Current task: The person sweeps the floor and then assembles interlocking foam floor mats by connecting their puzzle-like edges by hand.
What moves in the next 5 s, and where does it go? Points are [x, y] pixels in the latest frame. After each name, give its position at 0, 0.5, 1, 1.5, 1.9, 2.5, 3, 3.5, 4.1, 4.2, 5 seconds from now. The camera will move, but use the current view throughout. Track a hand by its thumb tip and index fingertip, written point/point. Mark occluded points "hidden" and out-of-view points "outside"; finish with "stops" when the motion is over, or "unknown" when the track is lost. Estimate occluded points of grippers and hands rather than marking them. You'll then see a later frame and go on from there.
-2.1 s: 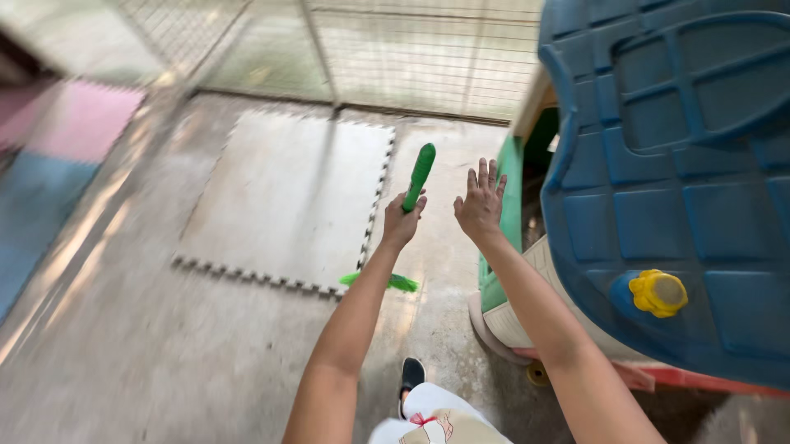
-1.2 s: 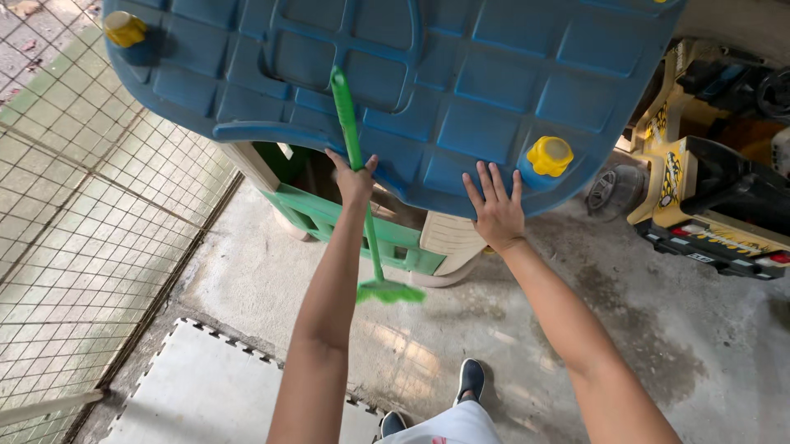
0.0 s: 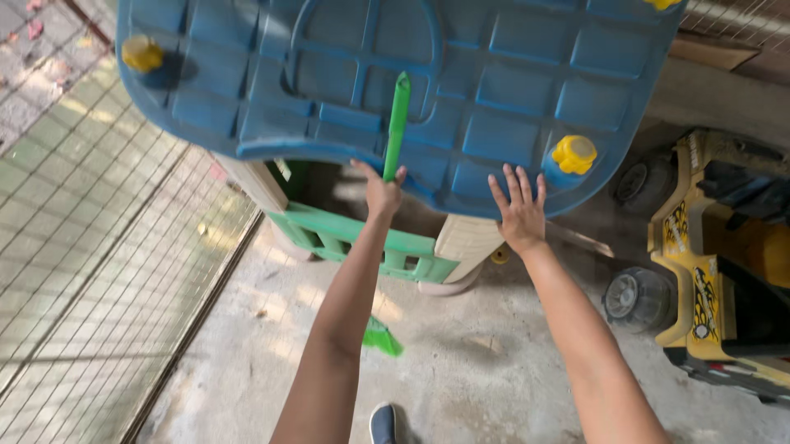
green broom: [386, 210] [386, 222] [365, 230] [334, 337] [294, 320] [245, 337] [289, 380] [359, 437] [363, 324] [408, 358] [451, 369]
plastic playhouse with blue roof: [383, 117] [387, 133] [397, 132] [399, 166] stops
left hand: [404, 170]/[349, 162] [392, 172]/[335, 163] [383, 198]/[332, 182] [372, 341]/[359, 305] [257, 411]/[211, 401] [203, 429]/[150, 433] outside outside outside outside [399, 435]/outside
right hand: [501, 218]/[490, 177] [496, 218]/[482, 190] [485, 211]/[481, 184] [375, 345]/[370, 344] [324, 329]/[327, 326] [283, 321]/[284, 317] [302, 336]/[294, 337] [369, 394]/[362, 399] [396, 328]/[385, 321] [438, 348]/[426, 347] [458, 318]/[449, 319]

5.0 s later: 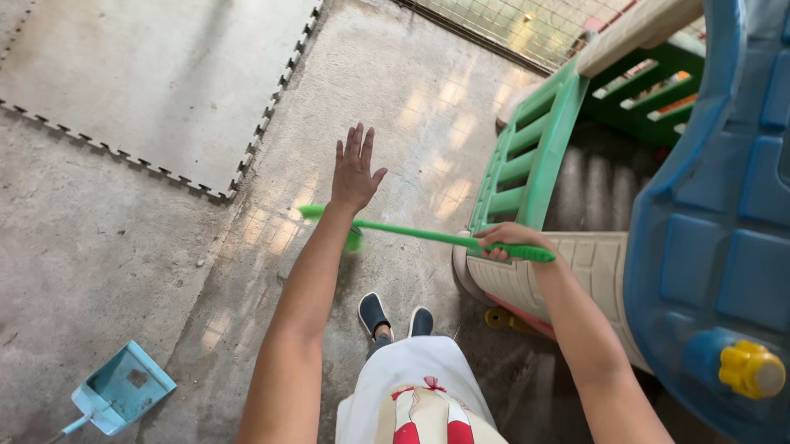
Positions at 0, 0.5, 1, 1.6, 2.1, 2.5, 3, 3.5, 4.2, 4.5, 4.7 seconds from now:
green broom: [426, 234] [418, 53] [316, 194] [378, 205] [426, 207] [399, 292] [381, 252] [255, 276] [28, 337] outside outside
left hand: [385, 170]/[369, 128] [325, 132]/[294, 99] [276, 155]/[233, 134] [271, 237]/[232, 213] [326, 248]/[296, 219] [352, 271]/[321, 244] [281, 349]/[238, 339] [176, 390]/[118, 390] [15, 397]/outside outside outside
right hand: [481, 242]/[473, 237] [437, 92]/[440, 91] [352, 186]/[342, 186] [386, 240]/[389, 236] [450, 253]/[448, 242] [428, 294]/[426, 298] [391, 285]/[391, 281] [292, 302]/[289, 292] [23, 342]/[41, 338] outside outside

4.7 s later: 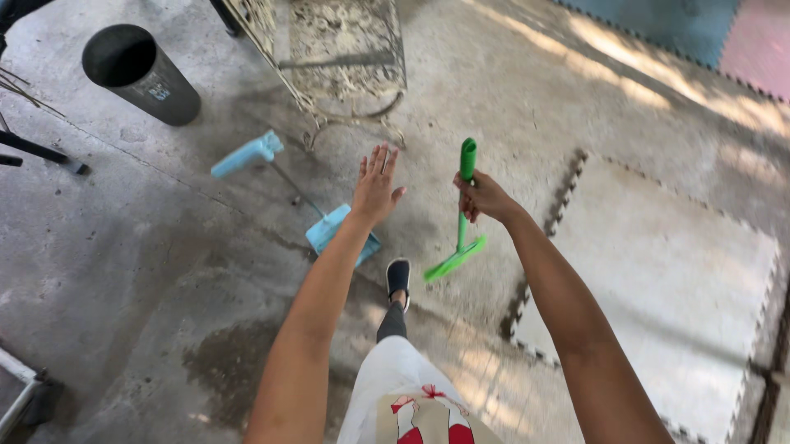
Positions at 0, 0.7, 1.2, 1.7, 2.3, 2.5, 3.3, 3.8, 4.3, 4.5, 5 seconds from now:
green broom: [463, 216] [422, 86] [402, 81] [414, 40] stops
left hand: [403, 190]/[394, 149] [387, 89]/[370, 61] [392, 53]/[378, 25] outside outside outside outside outside outside outside outside
right hand: [454, 180]/[456, 185] [392, 54]/[396, 54] [386, 57]/[383, 48] outside outside outside outside outside outside outside outside

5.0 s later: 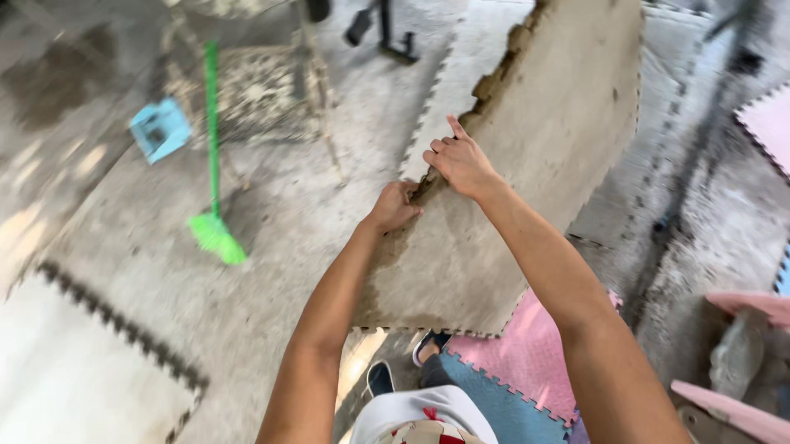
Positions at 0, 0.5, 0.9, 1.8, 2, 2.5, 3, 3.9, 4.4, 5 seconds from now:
gray interlocking foam mat with stained corner: [518, 173] [373, 236] [239, 286] outside outside outside outside [55, 249] [55, 249] [49, 243]
left hand: [421, 210]/[419, 184] [240, 323]/[187, 295] outside outside outside outside outside [42, 329]/[30, 341] [84, 332]/[70, 339] [56, 326]/[52, 333]
right hand: [444, 159]/[434, 158] [284, 264]/[258, 250] [127, 392]/[91, 365] outside outside outside outside [45, 249]/[50, 228] [97, 312]/[67, 315] [61, 308]/[26, 302]

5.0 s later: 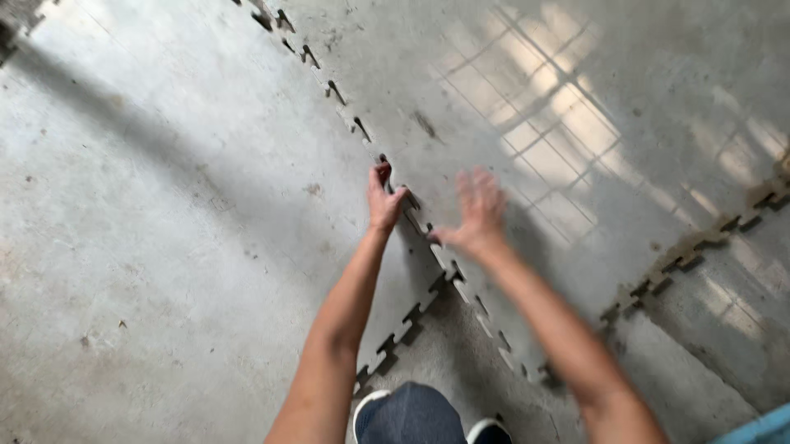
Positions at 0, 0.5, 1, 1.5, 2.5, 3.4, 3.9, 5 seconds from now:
gray interlocking foam mat with stained corner: [568, 123] [576, 108] [610, 81] [609, 90] [450, 8] [493, 18] [477, 22] outside
left hand: [401, 186]/[389, 170] [412, 165]/[412, 143] [419, 164]/[405, 152] [477, 123]/[474, 126] [375, 149]/[337, 137] [393, 127]/[380, 127] [387, 127]/[374, 118] [400, 105]/[364, 75]
right hand: [438, 236]/[462, 171] [464, 234]/[472, 168] [506, 210]/[508, 157] [678, 229]/[728, 253] [557, 117]/[593, 107] [541, 161]/[571, 133] [545, 143]/[577, 118] [469, 138]/[477, 100]

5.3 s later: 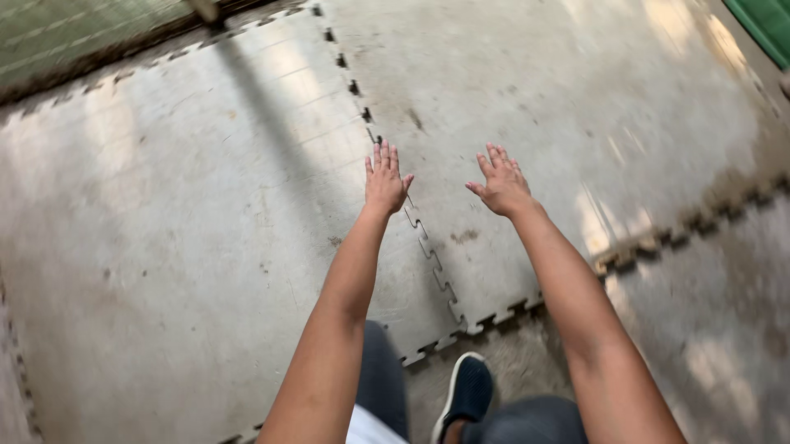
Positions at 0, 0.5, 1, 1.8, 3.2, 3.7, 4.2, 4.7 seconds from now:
gray interlocking foam mat with stained corner: [543, 130] [543, 130] [536, 122] [527, 127] [528, 105] stops
left hand: [412, 175]/[392, 146] [392, 160]/[372, 133] [373, 106]/[354, 80] [363, 61]/[334, 36] outside unknown
right hand: [469, 185]/[482, 155] [409, 170]/[414, 142] [370, 168]/[382, 137] [364, 160]/[378, 129] [747, 310]/outside outside unknown

